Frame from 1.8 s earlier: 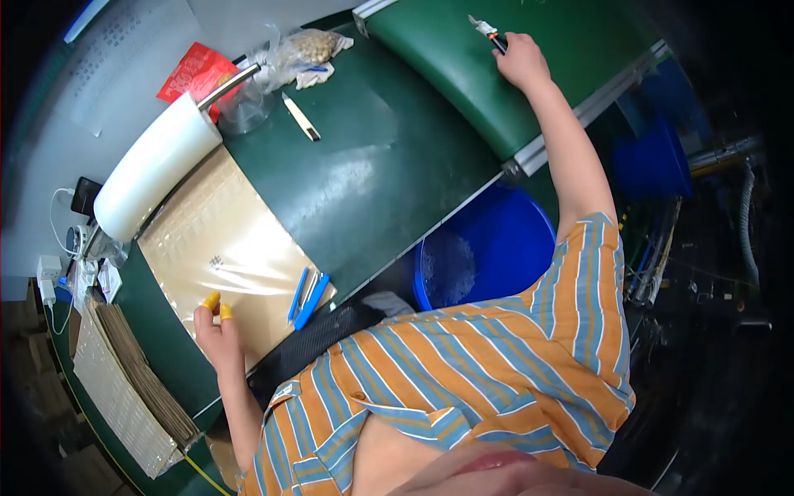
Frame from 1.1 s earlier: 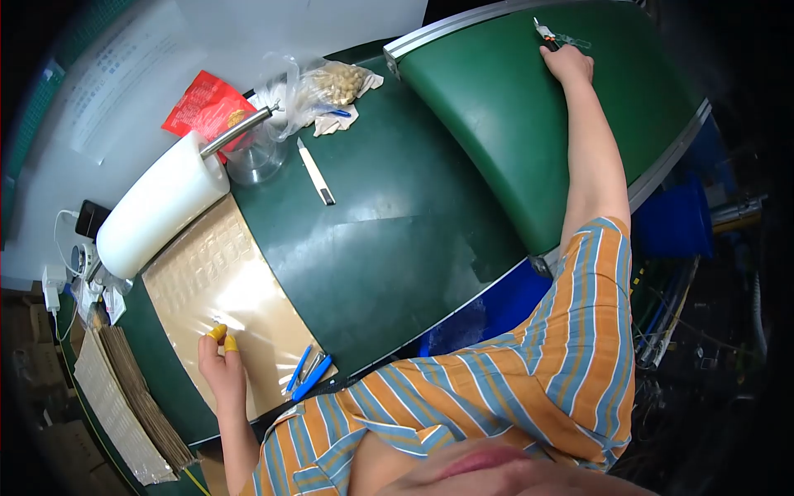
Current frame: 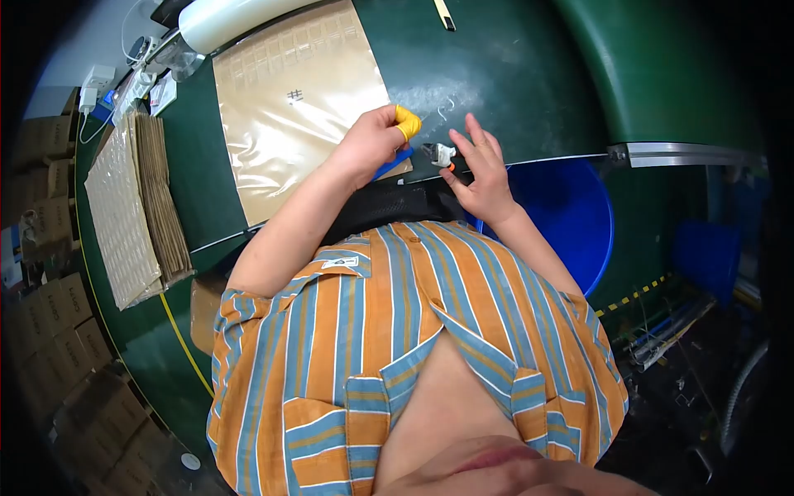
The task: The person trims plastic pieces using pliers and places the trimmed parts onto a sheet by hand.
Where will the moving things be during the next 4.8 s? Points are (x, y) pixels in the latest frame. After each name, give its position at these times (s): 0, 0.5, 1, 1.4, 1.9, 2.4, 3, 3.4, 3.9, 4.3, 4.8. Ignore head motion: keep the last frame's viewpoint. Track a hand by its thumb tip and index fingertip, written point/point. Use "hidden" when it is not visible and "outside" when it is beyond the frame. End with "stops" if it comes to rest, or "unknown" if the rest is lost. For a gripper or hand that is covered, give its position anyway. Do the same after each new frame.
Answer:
black and orange cutting pliers: (447, 159) (456, 150) (452, 150) (454, 152) (454, 150) (453, 148) (452, 150) (451, 152) (450, 152) (462, 147) (453, 146)
clear rectangular plastic piece: (428, 120) (421, 113) (423, 116) (427, 115) (431, 118) (432, 124) (432, 125) (432, 125) (425, 121) (308, 100) (219, 95)
clear rectangular plastic piece: (462, 103) (459, 99) (465, 107) (470, 112) (472, 113) (473, 118) (471, 122) (469, 124) (535, 118) stops
curved clear plastic runner: (445, 109) (440, 104) (444, 110) (447, 114) (451, 115) (455, 119) (455, 123) (453, 125) (523, 127) stops
left hand: (414, 133)/(420, 129) (402, 118)/(410, 115) (403, 119)/(408, 123) (406, 123)/(410, 126) (415, 121)/(416, 126) (411, 125)/(410, 127) (410, 126)/(408, 127) (408, 124)/(407, 128) (403, 125)/(409, 125) (298, 96)/(302, 93) (207, 96)/(204, 98)
right hand: (445, 172)/(454, 132) (450, 175)/(451, 169) (445, 173)/(444, 169) (445, 173)/(446, 176) (445, 168)/(447, 179) (445, 169)/(441, 172) (443, 171)/(441, 177) (441, 170)/(443, 182) (440, 167)/(440, 180) (447, 169)/(454, 167) (438, 166)/(448, 160)

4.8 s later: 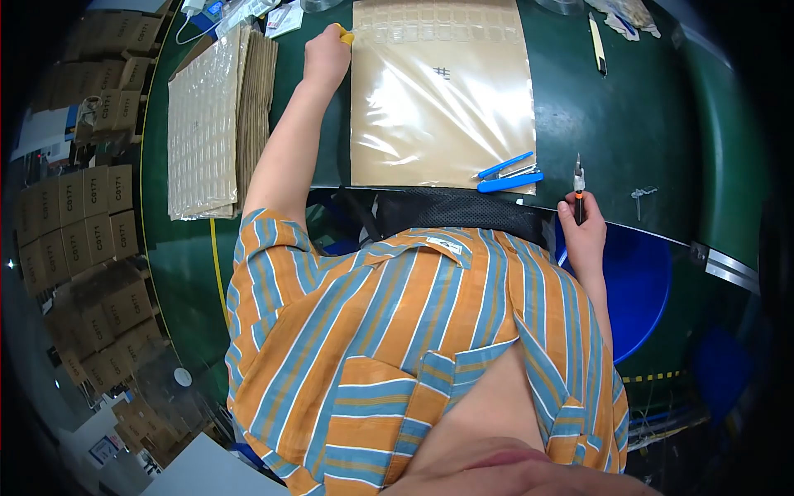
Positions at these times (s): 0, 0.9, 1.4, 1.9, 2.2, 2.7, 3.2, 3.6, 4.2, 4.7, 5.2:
black and orange cutting pliers: (579, 190) (575, 188) (572, 187) (571, 188) (570, 188) (570, 187) (568, 188) (567, 189) (620, 191) (644, 195) (651, 273)
clear rectangular plastic piece: (649, 191) (649, 191) (649, 191) (649, 191) (649, 191) (649, 191) (649, 191) (649, 191) (649, 191) (627, 212) (603, 232)
curved clear plastic runner: (636, 196) (636, 196) (636, 196) (636, 196) (636, 196) (636, 196) (636, 196) (636, 196) (636, 196) (627, 223) (617, 250)
left hand: (344, 38)/(339, 38) (352, 42)/(353, 37) (355, 42)/(355, 41) (356, 46)/(360, 44) (356, 45)/(361, 40) (356, 42)/(358, 37) (355, 44)/(360, 40) (356, 45)/(361, 42) (347, 49)/(353, 40) (440, 57)/(442, 43) (601, 231)/(602, 231)
right hand: (560, 203)/(569, 200) (557, 203)/(567, 198) (556, 203)/(567, 197) (555, 203)/(566, 197) (555, 203)/(567, 196) (554, 204)/(566, 197) (553, 203)/(566, 196) (554, 204)/(565, 196) (604, 201)/(615, 194) (636, 211)/(649, 204) (626, 266)/(634, 262)

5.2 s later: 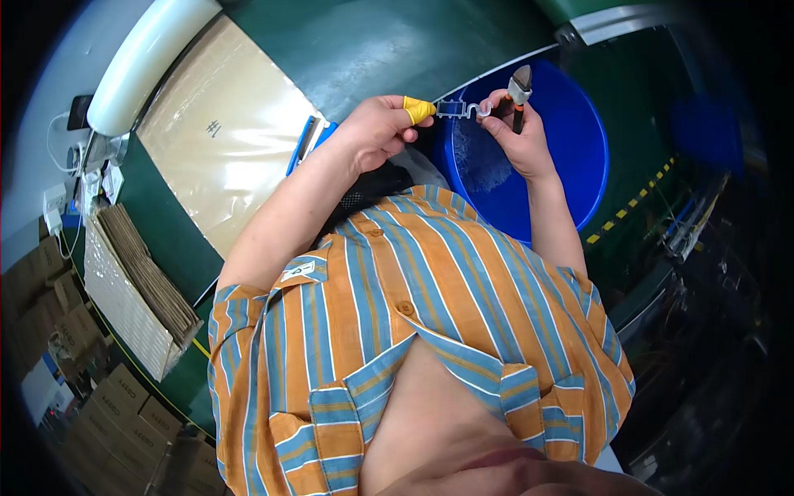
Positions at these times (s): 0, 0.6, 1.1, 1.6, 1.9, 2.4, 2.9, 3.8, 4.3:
black and orange cutting pliers: (517, 99) (555, 133) (576, 156) (504, 173) (493, 172) (489, 164) stops
clear rectangular plastic piece: (450, 109) (501, 144) (502, 136) (472, 136) stops
curved clear plastic runner: (475, 112) (524, 147) (524, 135) (491, 136) stops
left hand: (424, 113)/(430, 112) (489, 145)/(492, 145) (490, 146)/(493, 142) (463, 143)/(465, 143) (457, 145)/(462, 144) stops
right hand: (483, 118)/(488, 107) (534, 160)/(534, 142) (559, 172)/(557, 161) (496, 198)/(497, 187) (486, 199)/(486, 190) (480, 190)/(481, 184) (479, 187)/(479, 182) (479, 189)/(478, 183) (483, 193)/(480, 185)

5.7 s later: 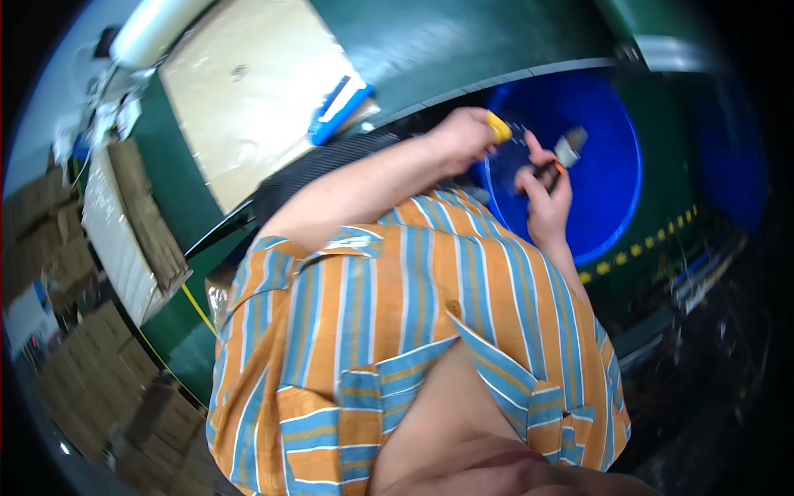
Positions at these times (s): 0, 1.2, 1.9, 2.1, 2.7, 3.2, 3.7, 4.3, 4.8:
black and orange cutting pliers: (562, 157) (473, 19) (476, 29) (477, 28) (477, 29) (480, 29) (471, 21) (455, 20) (454, 21)
clear rectangular plastic piece: (516, 131) (303, 1) (297, 11) (299, 9) (297, 8) outside (292, 3) (292, 3) hidden
left hand: (499, 139)/(506, 133) (290, 5)/(290, 4) (282, 16)/(286, 16) (283, 14)/(285, 16) (283, 21)/(286, 19) (278, 14)/(284, 6) (201, 108)/(196, 96) (168, 207)/(163, 202) (171, 210)/(166, 204)
right hand: (525, 174)/(534, 159) (485, 38)/(488, 11) (489, 48)/(492, 22) (489, 47)/(493, 21) (491, 50)/(494, 22) (492, 51)/(495, 23) (488, 45)/(495, 24) (451, 42)/(484, 15) (450, 46)/(483, 14)

